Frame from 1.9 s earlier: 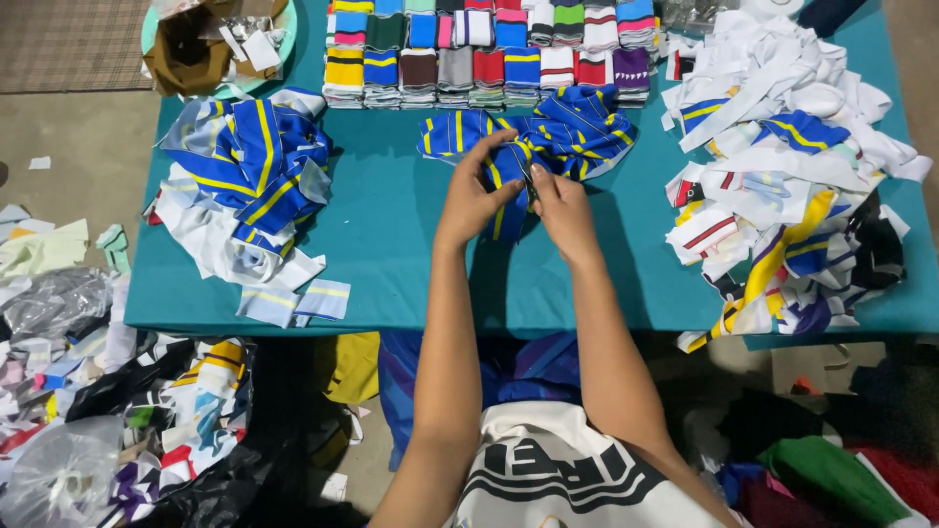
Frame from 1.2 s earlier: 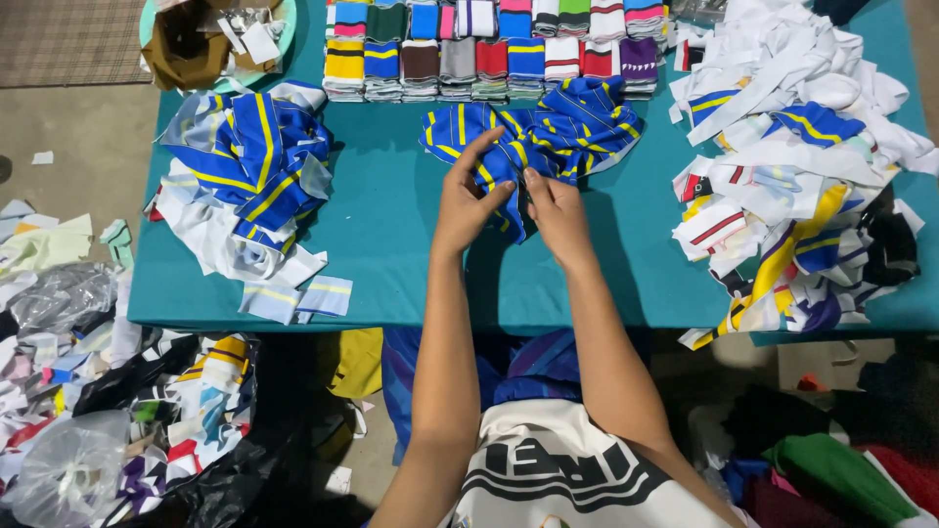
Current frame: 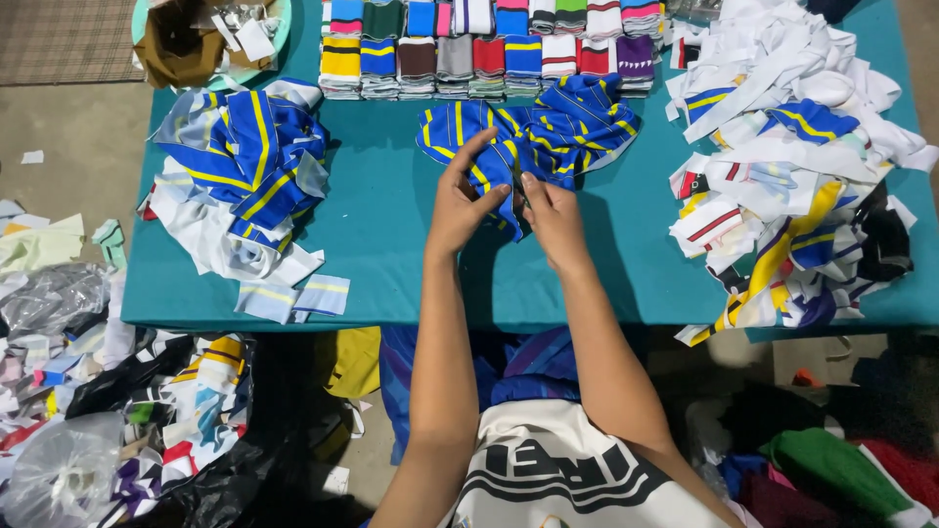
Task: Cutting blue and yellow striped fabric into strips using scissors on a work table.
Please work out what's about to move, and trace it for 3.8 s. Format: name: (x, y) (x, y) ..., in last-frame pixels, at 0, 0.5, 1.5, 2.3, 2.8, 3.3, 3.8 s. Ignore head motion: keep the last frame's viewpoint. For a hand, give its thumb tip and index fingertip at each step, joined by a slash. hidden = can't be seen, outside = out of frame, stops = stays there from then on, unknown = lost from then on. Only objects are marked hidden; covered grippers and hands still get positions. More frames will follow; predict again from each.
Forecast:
blue and yellow striped fabric: (538, 138) (539, 138) (540, 137) (542, 137) (531, 145) (533, 160) (536, 164)
small red-handled scissors: (519, 185) (521, 183) (523, 182) (524, 183) (566, 187) (569, 196) (656, 137)
left hand: (507, 186)/(490, 128) (511, 194)/(496, 128) (514, 205)/(501, 132) (521, 214)/(510, 136) (467, 163)/(473, 141) (455, 174)/(454, 139) (429, 145)/(428, 119)
right hand: (525, 174)/(527, 218) (525, 170)/(526, 216) (525, 171)/(525, 214) (527, 170)/(527, 212) (533, 184)/(559, 169) (561, 206)/(564, 218) (636, 140)/(638, 151)

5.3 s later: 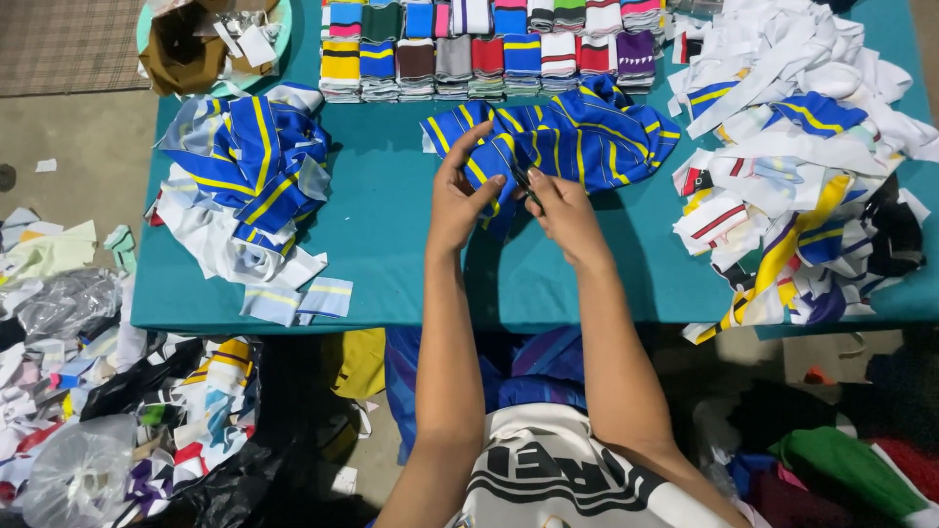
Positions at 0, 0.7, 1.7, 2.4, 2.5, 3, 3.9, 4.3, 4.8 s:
left hand: (505, 176)/(484, 121) (511, 181)/(495, 122) (511, 180)/(496, 124) (516, 186)/(502, 126) (516, 187)/(502, 126) (523, 195)/(509, 127) (504, 182)/(489, 129) (519, 195)/(501, 129) (518, 192)/(497, 125)

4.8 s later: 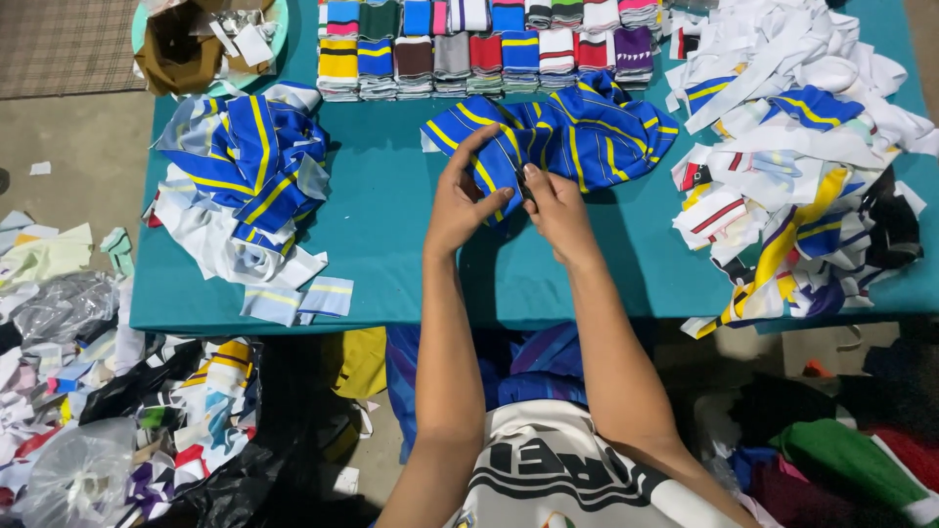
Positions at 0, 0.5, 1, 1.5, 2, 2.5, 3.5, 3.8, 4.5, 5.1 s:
small red-handled scissors: (524, 179) (524, 181) (527, 178) (526, 175) (529, 180) (530, 185) (585, 182) (630, 169) (524, 198) (526, 199)
left hand: (515, 190)/(494, 124) (517, 193)/(494, 124) (527, 202)/(508, 127) (528, 205)/(510, 129) (530, 217)/(512, 125) (525, 222)/(509, 130) (458, 162)/(465, 140) (455, 167)/(452, 134) (498, 173)/(480, 128) (517, 191)/(492, 126)
right hand: (527, 163)/(529, 203) (525, 165)/(528, 206) (527, 161)/(529, 207) (530, 160)/(529, 205) (529, 164)/(531, 204) (531, 165)/(529, 199) (557, 179)/(589, 154) (625, 156)/(633, 143) (530, 184)/(519, 209) (527, 181)/(515, 190)

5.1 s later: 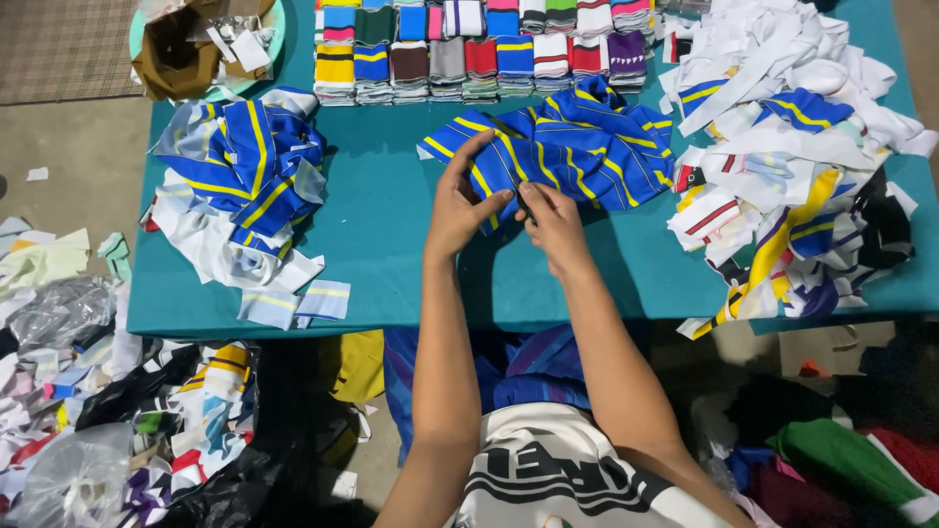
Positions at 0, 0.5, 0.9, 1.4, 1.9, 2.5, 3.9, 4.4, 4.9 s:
small red-handled scissors: (522, 202) (522, 201) (524, 200) (522, 201) (524, 201) (529, 199) (633, 158) (526, 210) (521, 205)
left hand: (513, 194)/(487, 130) (515, 193)/(489, 128) (518, 198)/(493, 129) (514, 196)/(490, 129) (518, 204)/(495, 130) (524, 218)/(507, 136) (489, 176)/(476, 132) (503, 187)/(487, 136) (511, 190)/(493, 132)
right hand: (523, 184)/(511, 193) (524, 184)/(513, 199) (524, 183)/(517, 201) (523, 183)/(519, 209) (526, 179)/(522, 212) (524, 174)/(520, 198) (630, 150)/(631, 143) (530, 193)/(521, 215) (520, 183)/(513, 209)

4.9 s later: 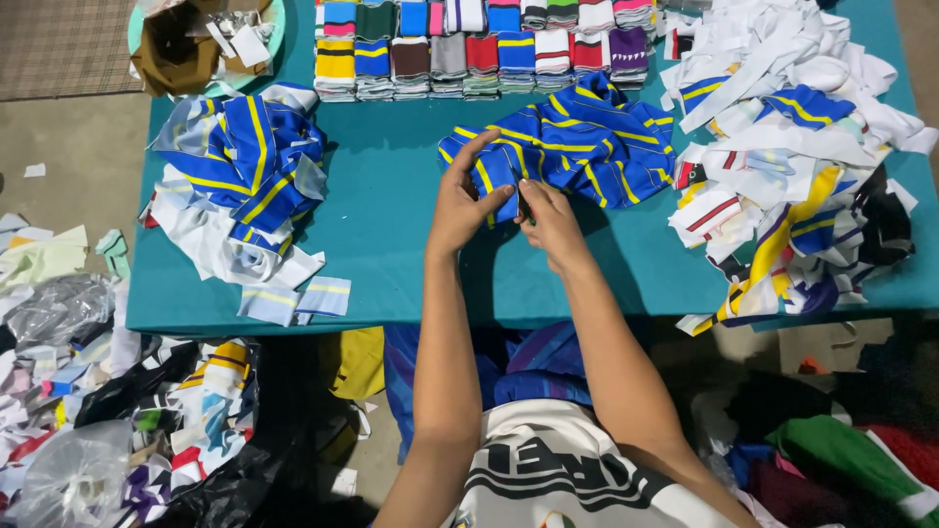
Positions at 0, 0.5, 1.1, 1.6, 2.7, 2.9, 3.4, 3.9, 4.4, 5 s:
blue and yellow striped fabric: (563, 144) (563, 144) (563, 143) (566, 141) (575, 138) (571, 156) (578, 155) stops
small red-handled scissors: (522, 202) (522, 199) (525, 198) (525, 196) (672, 140) (623, 157) (531, 206) (532, 202) (532, 197) (531, 193)
left hand: (513, 187)/(494, 129) (513, 189)/(492, 127) (522, 201)/(505, 131) (519, 207)/(506, 135) (464, 134)/(472, 102) (488, 163)/(483, 125) (501, 172)/(475, 115) (505, 184)/(478, 119) (510, 188)/(485, 116) (514, 199)/(488, 122)
right hand: (522, 180)/(514, 207) (521, 178)/(515, 203) (519, 174)/(513, 200) (526, 175)/(514, 196) (660, 134)/(666, 125) (601, 156)/(623, 138) (529, 181)/(525, 209) (526, 175)/(519, 200) (528, 172)/(520, 197) (529, 167)/(521, 189)

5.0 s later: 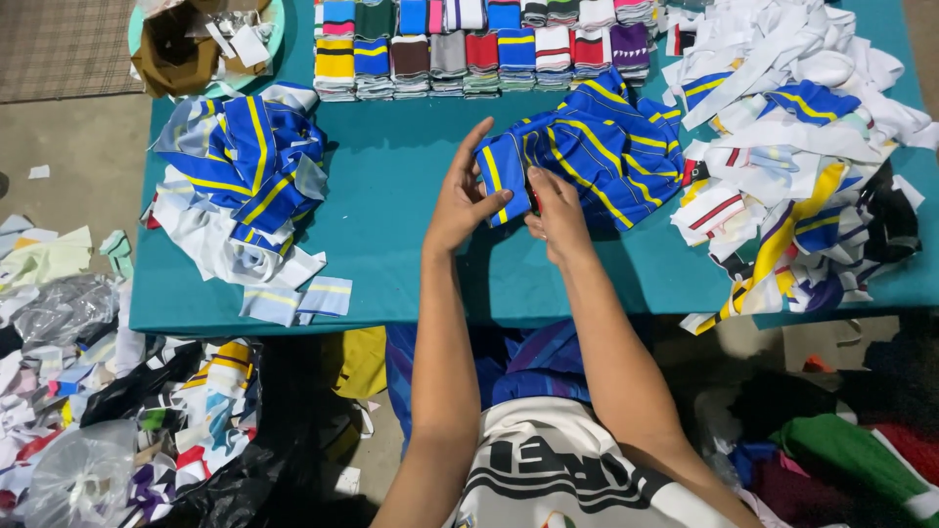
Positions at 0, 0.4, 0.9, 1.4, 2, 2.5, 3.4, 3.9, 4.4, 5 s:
small red-handled scissors: (531, 192) (533, 190) (534, 190) (612, 168) (600, 165) (519, 200) (520, 190) (521, 188) stops
left hand: (514, 199)/(487, 121) (518, 203)/(495, 121) (519, 209)/(499, 120) (463, 163)/(474, 144) (483, 173)/(477, 130) (497, 176)/(474, 117) (509, 180)/(481, 110) (505, 181)/(479, 112) (511, 187)/(482, 112) (514, 195)/(487, 115)
right hand: (529, 167)/(521, 189) (530, 164)/(519, 184) (528, 163)/(520, 188) (602, 167)/(611, 159) (587, 153)/(588, 146) (520, 173)/(508, 198) (517, 162)/(514, 195) (520, 162)/(516, 193) stops

